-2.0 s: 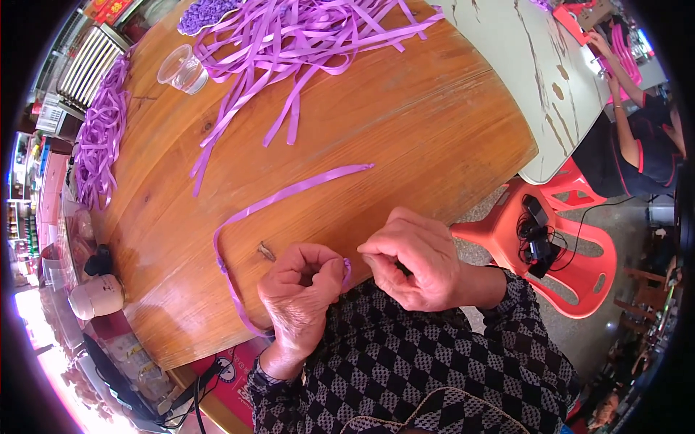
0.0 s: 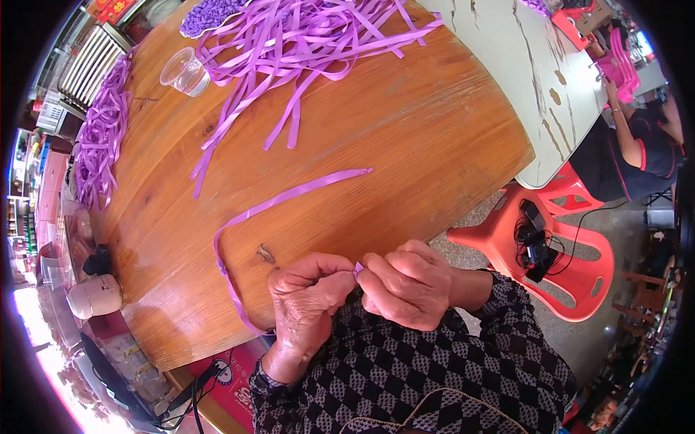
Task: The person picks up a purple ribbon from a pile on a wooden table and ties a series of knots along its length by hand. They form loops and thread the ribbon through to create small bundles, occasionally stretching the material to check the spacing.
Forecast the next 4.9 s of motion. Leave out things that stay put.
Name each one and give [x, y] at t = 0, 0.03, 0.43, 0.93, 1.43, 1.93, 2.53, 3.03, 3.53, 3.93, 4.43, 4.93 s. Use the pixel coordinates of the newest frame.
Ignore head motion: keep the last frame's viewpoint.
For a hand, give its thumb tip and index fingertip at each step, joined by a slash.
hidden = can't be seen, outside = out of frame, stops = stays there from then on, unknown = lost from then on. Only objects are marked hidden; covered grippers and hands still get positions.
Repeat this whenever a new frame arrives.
left hand: [350, 276]/[350, 266] [349, 276]/[349, 267] [350, 279]/[350, 270] [347, 275]/[346, 270] [346, 277]/[344, 273] [346, 282]/[344, 278] [355, 287]/[354, 273] [354, 271]/[353, 263] [362, 271]/[361, 267] [352, 265]/[353, 264] [354, 280]/[356, 274] [366, 275]/[367, 273]
right hand: [371, 280]/[369, 274] [371, 280]/[368, 275] [364, 294]/[347, 259] [361, 288]/[363, 267] [365, 279]/[369, 270] [374, 278]/[378, 268] [376, 274]/[376, 271] [381, 268]/[378, 259] [386, 256]/[382, 258] [371, 272]/[362, 261] [369, 274]/[375, 269] [386, 252]/[387, 248]

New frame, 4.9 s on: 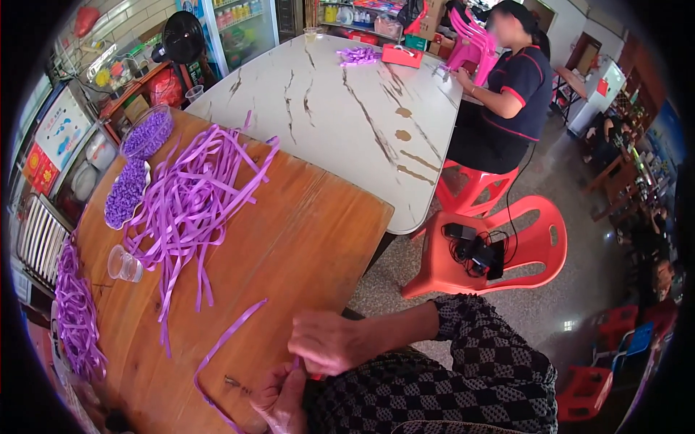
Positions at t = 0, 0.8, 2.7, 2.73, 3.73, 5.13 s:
purple ribbon: [200, 388] [230, 379] [242, 309] [242, 310] [229, 327] [233, 326]
left hand: [296, 369]/[299, 368] [231, 390]/[222, 380] [147, 423]/[159, 433] [147, 424]/outside [244, 374]/[242, 361] [274, 369]/[266, 364]
right hand: [304, 348]/[297, 346] [337, 201]/[324, 196] [377, 162]/[371, 161] [379, 160]/[373, 160] [267, 353]/[247, 346] [276, 364]/[272, 353]

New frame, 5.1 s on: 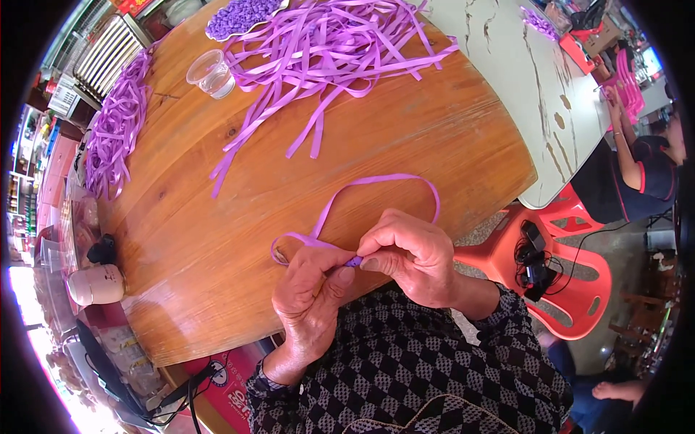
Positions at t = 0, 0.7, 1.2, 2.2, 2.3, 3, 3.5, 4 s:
left hand: [355, 270]/[348, 259] [346, 281]/[343, 264] [353, 281]/[353, 266] [358, 284]/[349, 270] [355, 284]/[351, 271] [364, 282]/[355, 266] [360, 275]/[352, 269] [366, 279]/[359, 271]
right hand: [361, 264]/[367, 250] [360, 269]/[363, 259] [379, 264]/[372, 264] [366, 278]/[372, 267] [365, 280]/[372, 269] [373, 270]/[377, 263] [372, 267]/[378, 259] [374, 271]/[376, 267]

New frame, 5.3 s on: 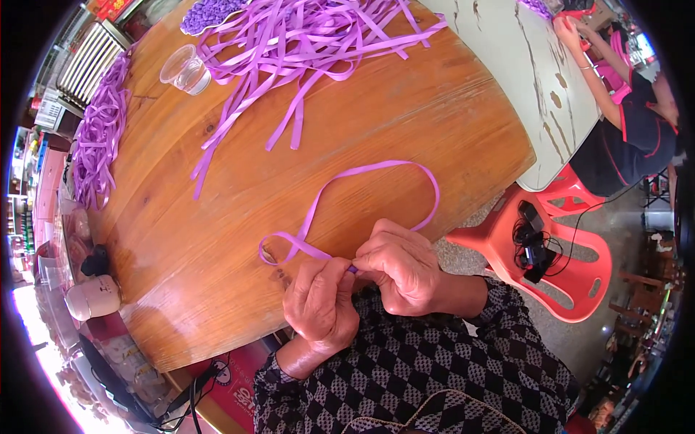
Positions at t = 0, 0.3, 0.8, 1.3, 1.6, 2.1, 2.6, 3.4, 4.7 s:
purple ribbon: [323, 189] [320, 193] [325, 184] [495, 83] [599, 54] [599, 54] [599, 54] hidden hidden
purple ribbon: hidden hidden hidden hidden hidden [259, 100] [286, 168] [292, 189] [219, 239]
left hand: [352, 266]/[345, 261] [333, 256]/[331, 253] [341, 248]/[349, 257] [271, 237]/[252, 195] [244, 166]/[236, 141] [236, 122]/[233, 112] [161, 232]/[176, 235] [270, 262]/[233, 220] [263, 240]/[270, 208]
right hand: [365, 263]/[364, 263] [350, 260]/[355, 250] [355, 250]/[362, 247] [571, 43]/[567, 22] [449, 49]/[438, 33] [313, 115]/[287, 88] [318, 162]/[321, 146] [341, 244]/[334, 241] [339, 266]/[346, 259]

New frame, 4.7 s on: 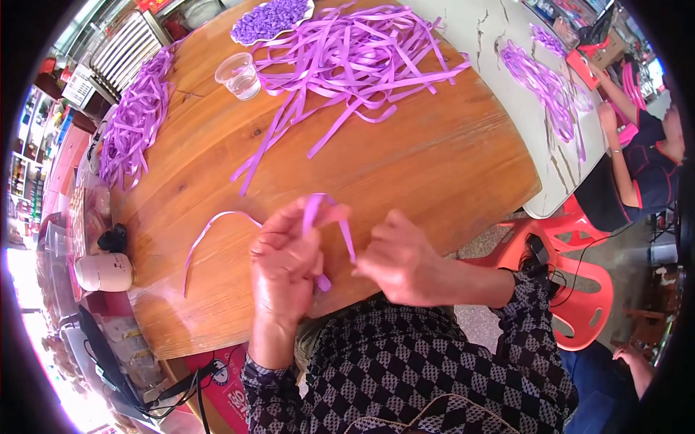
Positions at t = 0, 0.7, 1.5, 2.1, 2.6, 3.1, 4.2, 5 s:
purple ribbon: [261, 227] [275, 238] [275, 237] [278, 235] [279, 230] [277, 236] [277, 238] [283, 243]
left hand: [304, 231]/[313, 205] [354, 267]/[348, 246] [347, 270]/[348, 269] [345, 255]/[350, 248] [293, 252]/[297, 244] [357, 275]/[354, 249] [353, 262]/[353, 254] [357, 261]/[362, 254]
right hand: [364, 266]/[371, 260] [359, 253]/[358, 252] [361, 270]/[354, 262] [365, 263]/[369, 252] [380, 260]/[382, 258] [377, 260]/[378, 262] [375, 255]/[377, 248] [367, 272]/[361, 248]

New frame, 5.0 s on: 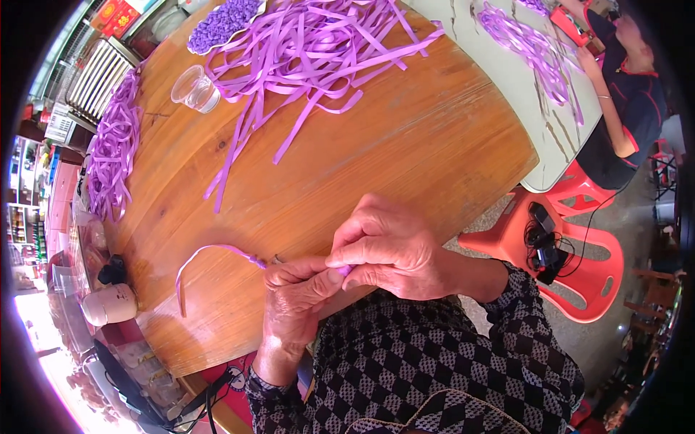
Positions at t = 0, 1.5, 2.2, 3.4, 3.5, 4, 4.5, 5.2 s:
right hand: [348, 280]/[334, 259] [357, 278]/[347, 254] [352, 276]/[344, 259] [360, 252]/[362, 248] [360, 254]/[360, 247] [362, 256]/[355, 254] [369, 253]/[360, 256] [355, 275]/[354, 260]

